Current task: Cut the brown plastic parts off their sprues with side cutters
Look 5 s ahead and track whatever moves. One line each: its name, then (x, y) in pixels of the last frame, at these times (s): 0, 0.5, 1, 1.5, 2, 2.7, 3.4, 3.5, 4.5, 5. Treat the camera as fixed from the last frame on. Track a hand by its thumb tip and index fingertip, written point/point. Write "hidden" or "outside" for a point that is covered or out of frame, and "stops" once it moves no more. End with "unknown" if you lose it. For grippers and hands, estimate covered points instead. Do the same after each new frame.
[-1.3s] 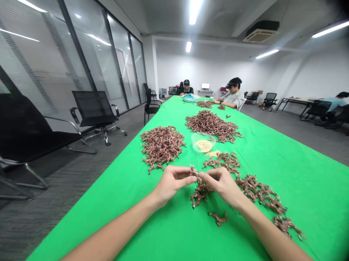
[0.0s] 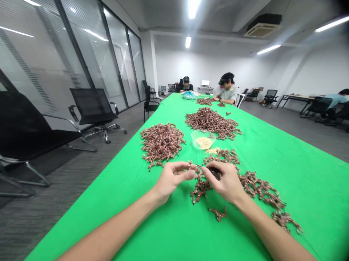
black-handled side cutters: (210, 171) (207, 173) (206, 174) (206, 178) (209, 176) (206, 179) (208, 173) (208, 174) (211, 175) (209, 171)
brown plastic part: (191, 167) (191, 167) (191, 167) (193, 168) (192, 167) (192, 168) (191, 167) (191, 168) (192, 168) (180, 158)
left hand: (197, 173)/(198, 168) (197, 173)/(197, 170) (197, 173)/(197, 172) (199, 178)/(200, 169) (198, 177)/(199, 168) (198, 179)/(200, 169) (196, 175)/(197, 169) (197, 176)/(199, 170) (197, 179)/(199, 169) (187, 163)/(185, 158)
right hand: (202, 169)/(205, 177) (202, 172)/(205, 168) (201, 173)/(206, 171) (200, 170)/(208, 187) (201, 169)/(207, 183) (199, 170)/(209, 190) (203, 172)/(205, 172) (203, 172)/(205, 170) (200, 173)/(206, 184) (203, 167)/(210, 181)

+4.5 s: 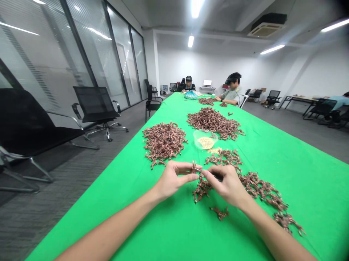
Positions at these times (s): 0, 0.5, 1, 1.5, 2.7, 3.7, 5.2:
black-handled side cutters: (214, 175) (212, 170) (213, 169) (223, 161) (207, 174) (208, 176) (213, 174)
brown plastic part: (195, 167) (183, 157) (167, 131) hidden hidden hidden hidden
brown plastic part: hidden (196, 170) (196, 170) (196, 170) (186, 171) (187, 163) (195, 165)
left hand: (200, 178)/(202, 168) (190, 162)/(188, 158) (172, 132)/(167, 131) (190, 152)/(187, 146) (187, 173)/(187, 174) (190, 161)/(189, 163) (198, 169)/(199, 166)
right hand: (202, 172)/(208, 183) (206, 167)/(212, 181) (206, 167)/(212, 179) (217, 157)/(218, 170) (201, 174)/(202, 179) (202, 176)/(202, 178) (204, 172)/(205, 177)

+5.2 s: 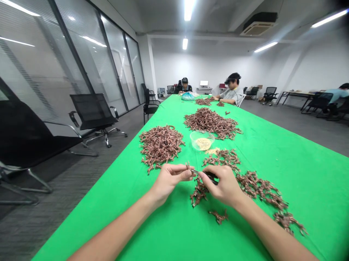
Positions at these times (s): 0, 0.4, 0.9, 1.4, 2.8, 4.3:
brown plastic part: (190, 169) (191, 171) (191, 171) (192, 171) (190, 171) (190, 177)
left hand: (194, 173)/(195, 170) (194, 175)/(195, 171) (195, 179)/(196, 173) (197, 180)/(197, 171) (197, 178)/(197, 175) (193, 175)/(195, 172)
right hand: (200, 175)/(202, 180) (200, 176)/(202, 182) (200, 177)/(203, 185) (201, 175)/(207, 186) (200, 177)/(203, 173) (200, 175)/(206, 174)

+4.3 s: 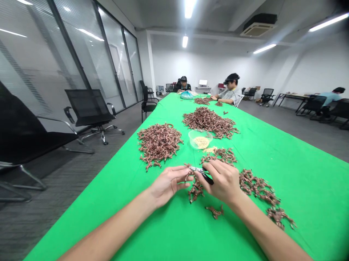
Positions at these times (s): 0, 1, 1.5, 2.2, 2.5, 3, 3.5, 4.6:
right hand: (198, 172)/(203, 171) (195, 172)/(195, 176) (195, 170)/(196, 180) (195, 168)/(201, 184) (195, 169)/(200, 183) (194, 170)/(199, 183) (194, 170)/(199, 183) (197, 169)/(200, 178)

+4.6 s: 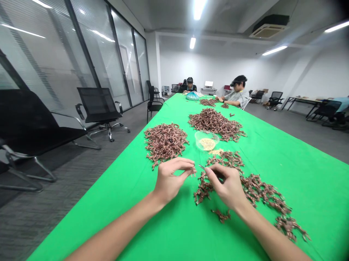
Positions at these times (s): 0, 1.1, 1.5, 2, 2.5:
black-handled side cutters: (214, 173) (211, 176) (213, 170) (212, 170) (203, 184)
brown plastic part: (194, 171) (197, 170) (188, 165) (183, 170) (154, 147)
left hand: (195, 171)/(197, 170) (200, 172)/(199, 167) (187, 161)/(189, 160) (188, 161)/(187, 162) (161, 147)/(160, 143)
right hand: (205, 170)/(208, 180) (204, 174)/(206, 175) (208, 168)/(208, 171) (206, 168)/(207, 172) (200, 189)/(197, 188)

